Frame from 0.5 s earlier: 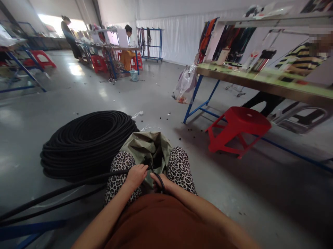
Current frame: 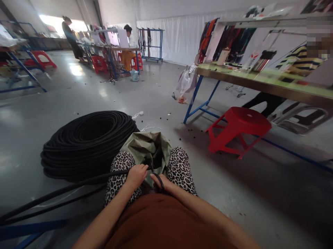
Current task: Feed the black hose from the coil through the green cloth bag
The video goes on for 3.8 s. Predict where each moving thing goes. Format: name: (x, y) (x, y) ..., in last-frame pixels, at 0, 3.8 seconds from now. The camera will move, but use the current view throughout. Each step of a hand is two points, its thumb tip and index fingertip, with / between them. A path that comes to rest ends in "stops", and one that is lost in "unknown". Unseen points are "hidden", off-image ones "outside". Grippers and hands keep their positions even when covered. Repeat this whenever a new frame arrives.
left hand: (146, 171)/(148, 168) (144, 166)/(144, 161)

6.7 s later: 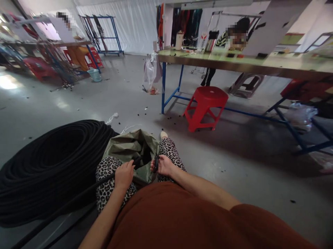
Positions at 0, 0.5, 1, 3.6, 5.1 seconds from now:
black-handled scissors: (156, 163) (158, 162) (154, 166) (149, 169) hidden
right hand: (159, 156)/(154, 159) (158, 156)/(154, 163) (148, 163)/(150, 170) (143, 172)/(147, 174) unknown

